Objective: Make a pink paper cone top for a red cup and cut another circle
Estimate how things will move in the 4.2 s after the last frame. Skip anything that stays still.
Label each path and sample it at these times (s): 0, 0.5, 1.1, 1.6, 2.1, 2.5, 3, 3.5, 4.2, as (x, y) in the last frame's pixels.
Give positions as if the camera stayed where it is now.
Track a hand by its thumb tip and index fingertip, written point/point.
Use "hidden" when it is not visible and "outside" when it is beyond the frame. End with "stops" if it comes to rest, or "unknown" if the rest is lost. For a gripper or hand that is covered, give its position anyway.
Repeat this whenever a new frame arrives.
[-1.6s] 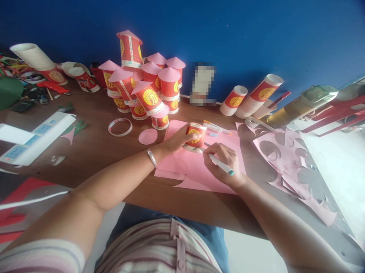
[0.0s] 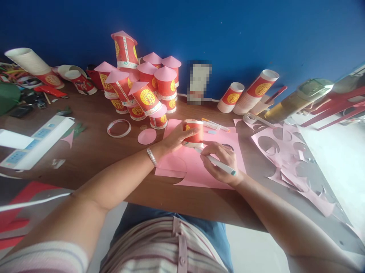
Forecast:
left hand: (202, 129)/(198, 130) (205, 129)/(198, 133) (207, 131)/(198, 135) (207, 131)/(200, 136) (205, 133)/(204, 133) (207, 132)/(208, 132) (206, 132)/(204, 133) stops

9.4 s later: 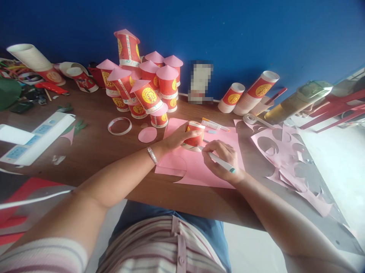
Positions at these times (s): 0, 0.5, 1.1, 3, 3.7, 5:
white marker with teal end: (221, 162) (223, 165) (222, 162) (218, 165) stops

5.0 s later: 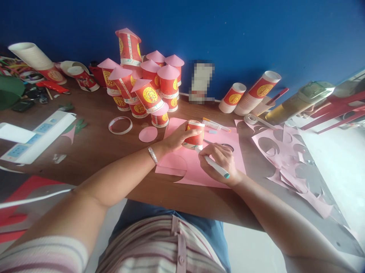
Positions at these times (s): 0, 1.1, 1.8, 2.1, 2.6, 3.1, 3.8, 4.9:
white marker with teal end: (217, 167) (216, 164) (217, 165) (217, 165) (216, 165) (218, 167) (217, 165) (216, 158)

